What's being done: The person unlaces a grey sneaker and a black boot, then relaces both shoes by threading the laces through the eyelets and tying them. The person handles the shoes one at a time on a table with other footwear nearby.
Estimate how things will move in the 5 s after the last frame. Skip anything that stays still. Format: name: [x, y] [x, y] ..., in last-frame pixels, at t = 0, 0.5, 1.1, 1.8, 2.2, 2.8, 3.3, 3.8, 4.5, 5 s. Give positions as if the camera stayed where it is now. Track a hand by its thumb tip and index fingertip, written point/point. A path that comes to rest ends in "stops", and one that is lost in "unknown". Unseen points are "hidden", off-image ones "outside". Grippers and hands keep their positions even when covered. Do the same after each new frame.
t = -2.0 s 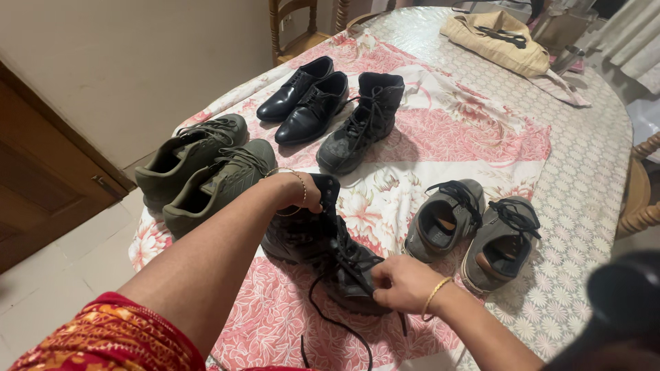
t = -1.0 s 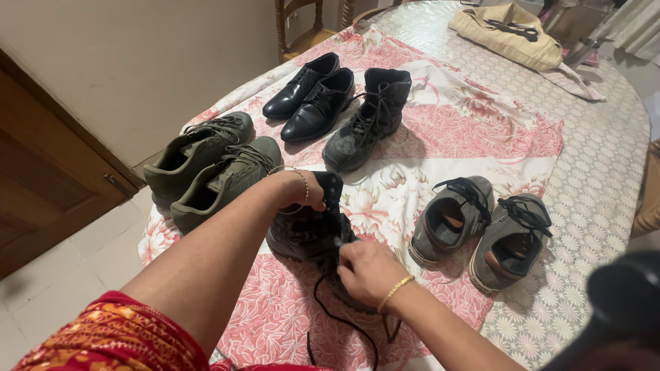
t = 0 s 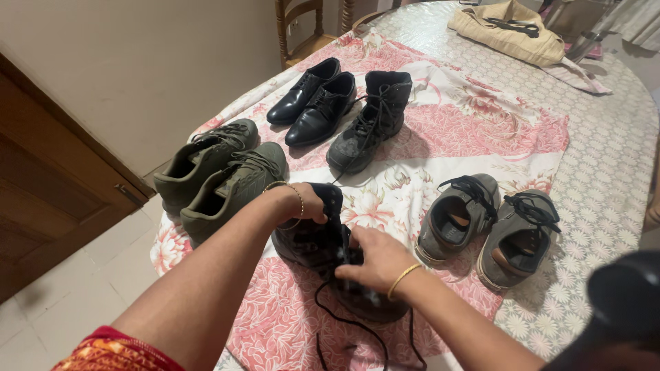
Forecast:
black lace-up boot: [332, 258] [335, 268] [329, 273] [330, 280] [323, 265] [325, 269] [326, 273] [329, 278] stops
black boot lace: [342, 264] [344, 273] [338, 270] [328, 267] [335, 237] [313, 180] [332, 261] [332, 269] [336, 270] [338, 268]
left hand: [324, 223]/[305, 211] [299, 252]/[319, 240] [299, 251]/[311, 257] [324, 251]/[318, 254] [327, 191]/[319, 196] [297, 77]/[281, 70] [328, 211]/[346, 195] [322, 231]/[341, 224] [327, 226]/[341, 218] [329, 223]/[341, 218]
right hand: [344, 269]/[358, 247] [362, 255]/[356, 243] [355, 269]/[350, 261] [338, 262]/[344, 259] [338, 259]/[343, 260] [345, 274]/[350, 275] [345, 275]/[348, 273] [338, 266]/[342, 260] [344, 266]/[347, 262] [346, 265]/[350, 263]

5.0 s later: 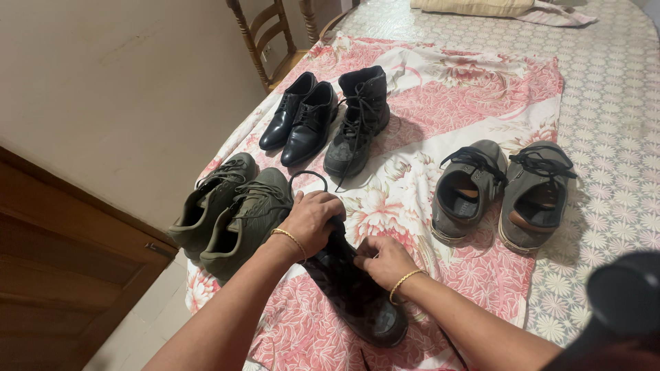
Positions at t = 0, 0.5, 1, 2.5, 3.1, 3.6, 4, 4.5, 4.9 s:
black boot lace: [351, 266] [356, 270] [356, 267] [359, 263] [371, 285] [379, 292] [370, 281] [399, 292] [383, 293]
left hand: [329, 226]/[339, 217] [327, 226]/[337, 212] [331, 224]/[337, 213] [332, 226]/[336, 203] stops
right hand: [358, 262]/[361, 259] [364, 274]/[368, 269] [363, 268]/[370, 263] [363, 257]/[366, 247] [385, 274]/[382, 273] [375, 267]/[373, 261] [359, 259]/[362, 255] [428, 303]/[420, 302] [376, 260]/[371, 251]

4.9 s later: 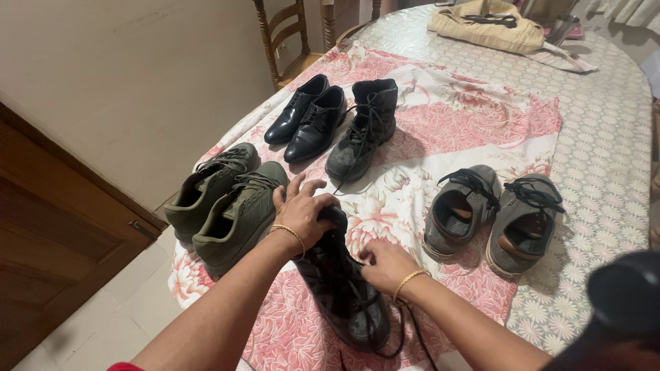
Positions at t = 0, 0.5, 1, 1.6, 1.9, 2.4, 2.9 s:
black lace-up boot: [338, 280] [339, 280] [339, 280] [334, 275] [337, 273] [345, 247] [329, 242]
black boot lace: [371, 301] [371, 298] [390, 293] [393, 295] [395, 294] [418, 297] [406, 291]
left hand: [331, 230]/[335, 207] [332, 225]/[336, 206] [337, 227]/[337, 206] [274, 270]/[297, 247] [305, 259]/[304, 248] [325, 259]/[320, 250] [303, 267]/[305, 235]
right hand: [368, 268]/[364, 259] [367, 273]/[368, 268] [414, 279]/[410, 276] [425, 284]/[416, 274] [429, 302]/[421, 295] [475, 285]/[465, 282] [368, 241]/[362, 237]

